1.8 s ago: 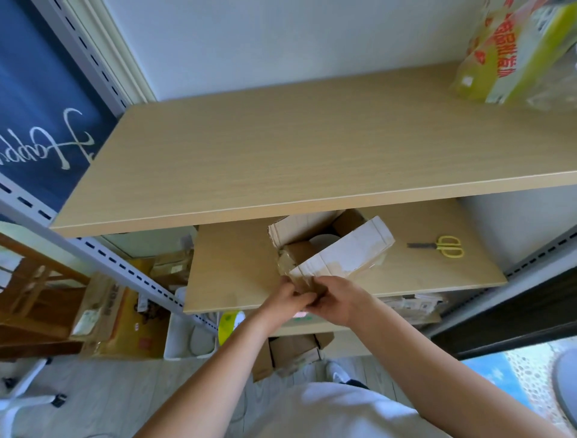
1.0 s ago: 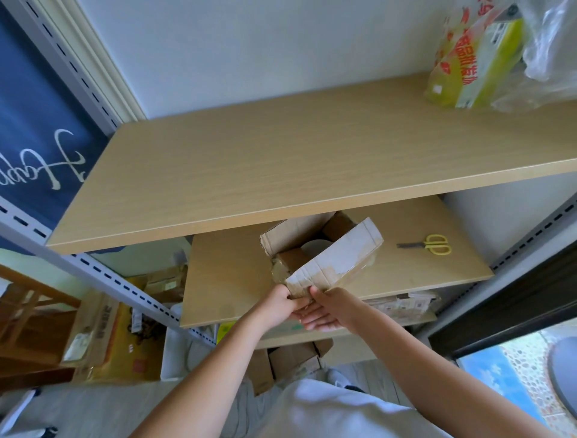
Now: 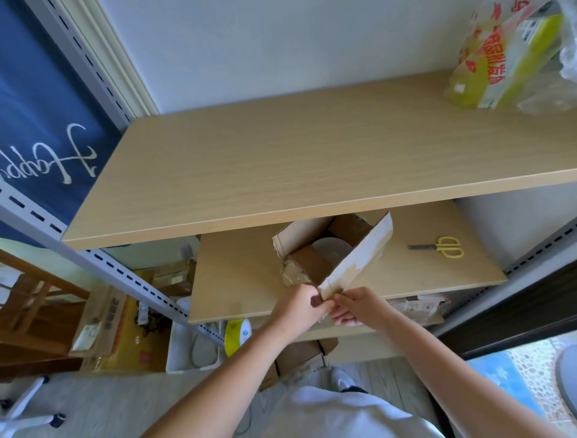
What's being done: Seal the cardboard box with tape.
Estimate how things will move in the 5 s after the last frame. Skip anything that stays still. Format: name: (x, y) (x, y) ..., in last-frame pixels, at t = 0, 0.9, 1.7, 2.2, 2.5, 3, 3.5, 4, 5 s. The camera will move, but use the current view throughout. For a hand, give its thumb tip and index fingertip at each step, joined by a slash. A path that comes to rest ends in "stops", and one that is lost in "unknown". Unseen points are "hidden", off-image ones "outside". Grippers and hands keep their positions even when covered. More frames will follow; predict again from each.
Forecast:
cardboard box: (332, 254) (350, 267) (354, 268) (347, 268) (342, 270) (361, 260) (355, 265) stops
yellow-green tape roll: (237, 335) (237, 335) (237, 335) (237, 335) (237, 335) (234, 332) (223, 339) (207, 328) (363, 310)
left hand: (332, 300)/(316, 311) (316, 255)/(311, 255) (307, 261)/(303, 263) (296, 269)/(282, 247) (295, 269)/(283, 249) (225, 312)/(209, 315) (231, 317)/(231, 322) (233, 287)/(238, 293) (383, 297)/(375, 275)
right hand: (336, 294)/(332, 310) (391, 277)/(391, 279) (414, 256)/(418, 263) (396, 263)/(395, 269) (387, 268)/(386, 286) (333, 243)/(341, 217) (254, 314)/(254, 322) (237, 282)/(224, 287) (406, 277)/(398, 266)

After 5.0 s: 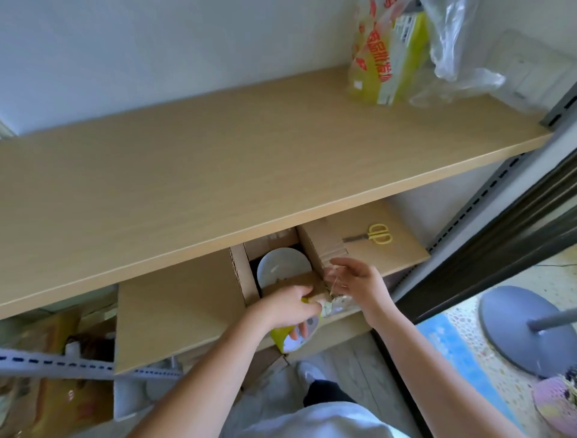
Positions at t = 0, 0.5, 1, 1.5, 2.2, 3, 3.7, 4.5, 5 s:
cardboard box: (288, 269) (288, 263) (307, 270) (311, 272) (290, 287) (306, 283) (315, 276) stops
yellow-green tape roll: (296, 331) (298, 311) (297, 285) (295, 290) (304, 281) (312, 259) (314, 265) (309, 257) (317, 248)
left hand: (319, 305)/(311, 281) (314, 283)/(309, 296) (312, 268)/(303, 278) (312, 276)/(302, 288) (312, 271)/(321, 256) (325, 254)/(333, 239) (328, 255)/(332, 242) (324, 253)/(328, 240) (330, 246)/(334, 236)
right hand: (341, 276)/(331, 267) (342, 260)/(334, 254) (343, 269)/(341, 256) (342, 267)/(354, 256) (331, 277)/(332, 279) (279, 327)/(275, 283) (296, 335)/(304, 319) (268, 301)/(277, 298) (265, 277)/(260, 274)

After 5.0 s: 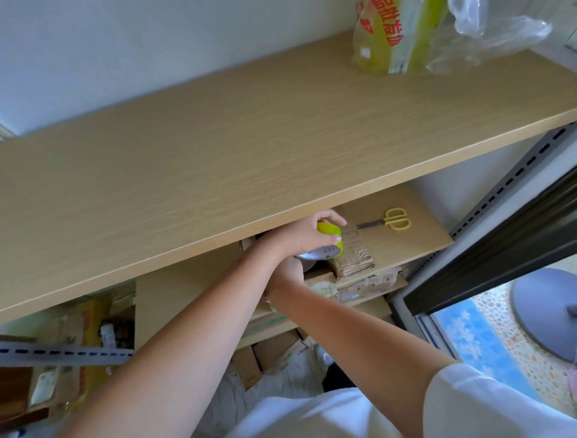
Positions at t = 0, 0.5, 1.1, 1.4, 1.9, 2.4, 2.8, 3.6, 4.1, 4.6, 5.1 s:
cardboard box: (325, 265) (322, 259) (321, 260) (313, 261) (307, 269) (306, 262) (313, 265) stops
yellow-green tape roll: (322, 242) (308, 247) (306, 253) (302, 251) (301, 269) (279, 275) (280, 279) (274, 280) (273, 283) (270, 285) (260, 282)
yellow-handled scissors: (389, 220) (389, 220) (389, 220) (389, 220) (389, 220) (389, 220) (384, 220) (355, 320) (323, 301) (322, 306) (314, 311)
left hand: (338, 237)/(344, 226) (329, 236)/(331, 226) (330, 241)/(328, 232) (316, 242)/(319, 234) (325, 262)/(313, 266) (311, 267)/(304, 255) (310, 256)/(305, 265) (305, 264)/(294, 270) (302, 264)/(287, 274) (299, 268)/(286, 275) (291, 267)/(278, 271)
right hand: (274, 269)/(269, 265) (281, 301)/(288, 291) (296, 288)/(291, 283) (297, 292)/(293, 283) (334, 254)/(349, 261) (351, 241)/(351, 252) (412, 229)/(392, 215) (345, 314)/(352, 342) (309, 289)/(319, 318) (307, 294)/(317, 327) (304, 295)/(301, 329)

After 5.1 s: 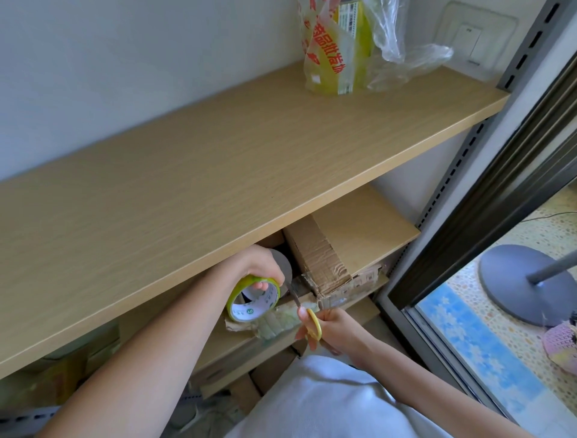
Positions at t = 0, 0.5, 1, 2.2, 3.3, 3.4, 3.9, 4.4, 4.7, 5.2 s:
cardboard box: (299, 275) (292, 283) (284, 286) (291, 282) (206, 351) stops
yellow-green tape roll: (252, 298) (253, 299) (255, 312) (259, 306) (228, 320) (195, 346) outside outside outside (28, 423)
yellow-handled scissors: (308, 316) (318, 257) (302, 265) (312, 259) (349, 243) stops
left hand: (280, 278)/(268, 284) (273, 270)/(268, 280) (273, 283)/(268, 292) (281, 279)/(273, 290) (235, 291)/(242, 280) (211, 311)/(215, 297) (127, 424)/(111, 390) (33, 397)/(47, 369) (29, 373)/(37, 354) (35, 359)/(59, 365)
right hand: (297, 301)/(299, 337) (312, 265)/(326, 260) (311, 276)/(319, 260) (302, 256)/(316, 269) (224, 285)/(229, 274) (197, 309)/(202, 295) (120, 396)/(119, 413) outside outside outside

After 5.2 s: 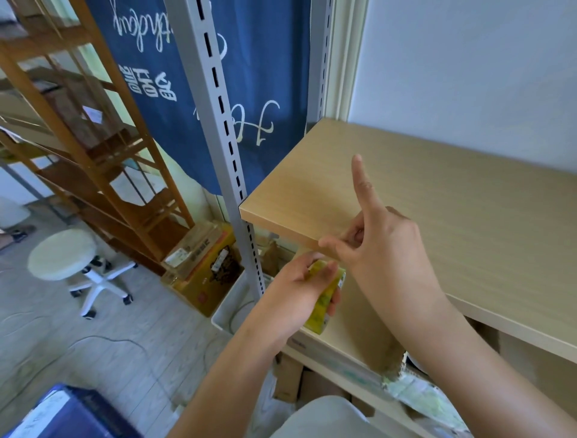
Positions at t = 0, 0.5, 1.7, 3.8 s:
cardboard box: (419, 379) (419, 379) (464, 375) (466, 371)
yellow-green tape roll: (325, 296) (325, 293) (318, 279) (318, 279)
left hand: (337, 258)/(340, 274) (336, 258)/(343, 264) (450, 363)/(414, 324) unknown
right hand: (319, 242)/(359, 152) (332, 209)/(355, 163) (493, 402)/(556, 413) (450, 386)/(480, 405)

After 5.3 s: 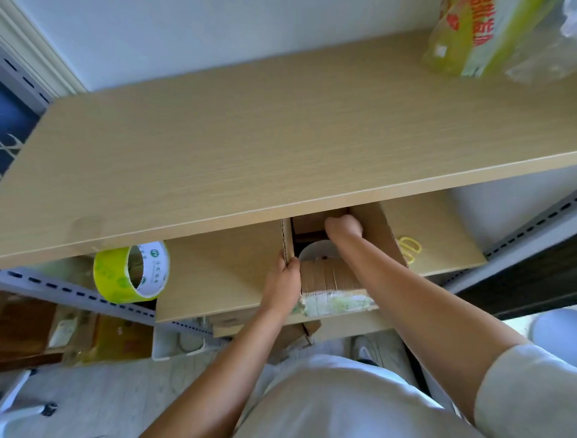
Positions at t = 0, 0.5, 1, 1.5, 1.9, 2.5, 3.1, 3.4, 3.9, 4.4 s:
cardboard box: (334, 266) (335, 262) (323, 263) (314, 263) (307, 258) (320, 259) (316, 266) (312, 263) (313, 263) (306, 262)
right hand: (334, 221)/(333, 227) (319, 208)/(314, 218) (353, 252)/(356, 263) (333, 274)/(359, 248) (346, 252)/(362, 221) (366, 234)/(380, 223) (343, 235)/(348, 245) (345, 225)/(364, 220) (350, 252)/(356, 244) (342, 228)/(368, 222)

